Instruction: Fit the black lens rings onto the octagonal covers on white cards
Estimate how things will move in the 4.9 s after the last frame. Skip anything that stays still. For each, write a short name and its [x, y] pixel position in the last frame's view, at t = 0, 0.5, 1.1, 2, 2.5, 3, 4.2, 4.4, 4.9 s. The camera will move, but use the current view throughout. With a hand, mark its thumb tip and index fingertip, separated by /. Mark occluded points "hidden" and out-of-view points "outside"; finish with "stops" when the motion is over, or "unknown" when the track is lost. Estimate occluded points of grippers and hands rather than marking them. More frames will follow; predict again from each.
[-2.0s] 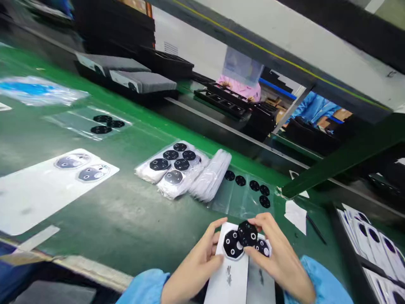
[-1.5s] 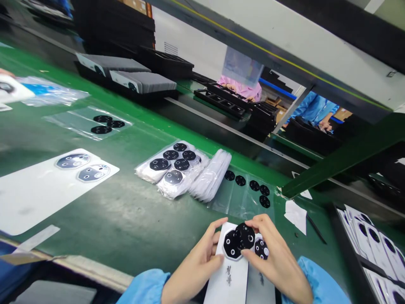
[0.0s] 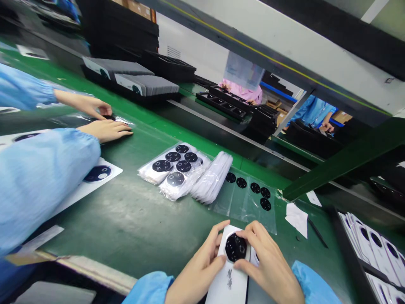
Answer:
white card with octagonal cover: [229, 270] [231, 272] [232, 272] [250, 283] [259, 290] [262, 293] hidden [285, 162] [270, 169]
black lens ring: [235, 247] [238, 249] [238, 248] [262, 259] hidden hidden hidden [287, 150] [269, 163]
white card with octagonal cover: [255, 262] [255, 262] [255, 262] [255, 262] [255, 262] [255, 262] [255, 262] [264, 273] [262, 268]
left hand: [231, 254]/[230, 223] [227, 235]/[230, 225] [226, 232]/[226, 223] [240, 256]/[230, 222] [243, 258]/[232, 223] [238, 253]/[229, 221] [236, 211]/[238, 207] [265, 284]/[267, 237] [249, 279]/[259, 225]
right hand: [243, 261]/[236, 241] [242, 261]/[235, 241] [244, 259]/[241, 239] [252, 248]/[244, 240] [251, 249]/[244, 244] [243, 248]/[244, 248] [278, 206]/[277, 212] [281, 169]/[280, 170] [269, 174]/[270, 171]

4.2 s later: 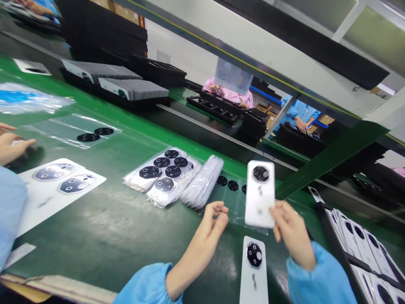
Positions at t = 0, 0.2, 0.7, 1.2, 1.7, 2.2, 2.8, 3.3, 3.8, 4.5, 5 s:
white card with octagonal cover: [260, 194] [268, 164] [257, 171] [265, 176] stops
black lens ring: hidden [271, 153] [256, 165] [263, 168] stops
white card with octagonal cover: [254, 274] [255, 275] [252, 270] [231, 264] [228, 264] stops
black lens ring: [257, 206] [257, 206] [257, 206] [257, 205] [258, 205] [258, 207] [258, 207] [258, 206] [258, 206] [245, 218] [230, 242]
left hand: [225, 215]/[228, 210] [256, 286]/[258, 238] [241, 283]/[250, 228] [231, 256]/[223, 215] [229, 253]/[223, 223] [231, 254]/[225, 225] [230, 255]/[225, 226] [230, 254]/[224, 225] [230, 254]/[224, 224] [229, 254]/[225, 225] [225, 250]/[225, 225]
right hand: [266, 207]/[266, 212] [270, 171]/[270, 171] [260, 175]/[261, 173] [255, 202]/[254, 199] [257, 211]/[258, 201] [259, 213]/[256, 201] [260, 214]/[257, 202] [259, 213]/[258, 203] [259, 214]/[258, 203] [247, 230]/[247, 213] [240, 258]/[232, 240]

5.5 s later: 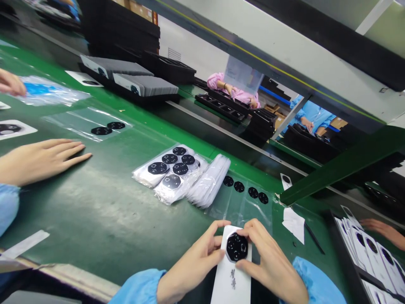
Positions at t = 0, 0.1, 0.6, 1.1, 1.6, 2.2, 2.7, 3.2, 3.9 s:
left hand: [233, 252]/[232, 228] [233, 251]/[232, 227] [233, 251]/[232, 227] [231, 235]/[229, 229] [234, 235]/[229, 230] [231, 230]/[229, 225] [228, 233]/[229, 225] [228, 232]/[227, 225] [244, 253]/[231, 222]
right hand: [244, 263]/[238, 244] [245, 263]/[238, 244] [247, 263]/[237, 244] [246, 262]/[237, 248] [245, 262]/[234, 238] [249, 264]/[244, 240] [251, 267]/[244, 244] [258, 258]/[253, 238] [249, 253]/[243, 251]

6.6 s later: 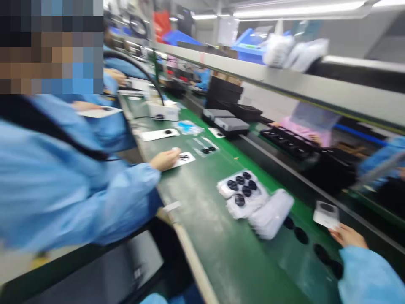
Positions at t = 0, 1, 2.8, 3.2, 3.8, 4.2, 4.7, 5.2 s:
white card with octagonal cover: hidden hidden hidden [243, 265] [247, 303] [244, 301] [253, 289] [253, 289]
white card with octagonal cover: hidden [139, 264] [125, 290] outside outside outside outside outside
left hand: outside/[230, 286] [168, 232]/[171, 227] [133, 260]/[135, 262] [251, 280]/[236, 285] [267, 260]/[260, 257] [257, 262]/[257, 255] outside outside

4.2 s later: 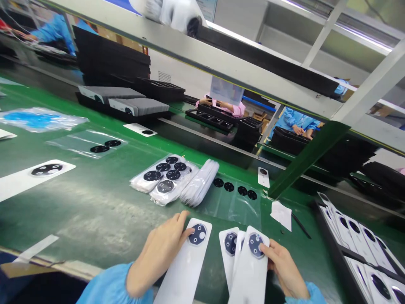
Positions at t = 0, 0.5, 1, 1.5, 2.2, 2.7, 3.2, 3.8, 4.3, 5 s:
white card with octagonal cover: [184, 266] [190, 252] stops
white card with octagonal cover: [227, 263] [220, 267] [217, 262] [216, 259] stops
white card with octagonal cover: [237, 263] [242, 272] [252, 272] [248, 262] stops
white card with octagonal cover: [251, 270] [256, 271] [283, 281] [280, 263] stops
left hand: [191, 229]/[192, 224] outside outside/[248, 285] [239, 301]/[243, 289] [247, 259]/[247, 252] [251, 266]/[249, 251] unknown
right hand: [259, 243]/[257, 246] [267, 242]/[267, 247] [278, 246]/[282, 251] [285, 252]/[274, 247] [285, 254]/[274, 248] [283, 255]/[278, 245] [233, 245]/[222, 237] [232, 246]/[224, 237] [233, 245]/[225, 237] [246, 249]/[241, 234]

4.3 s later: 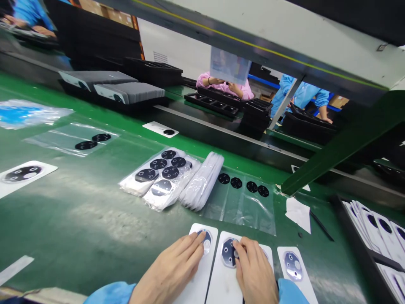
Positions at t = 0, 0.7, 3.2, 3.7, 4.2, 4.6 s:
right hand: [244, 256]/[234, 244] [261, 264]/[254, 245] unknown

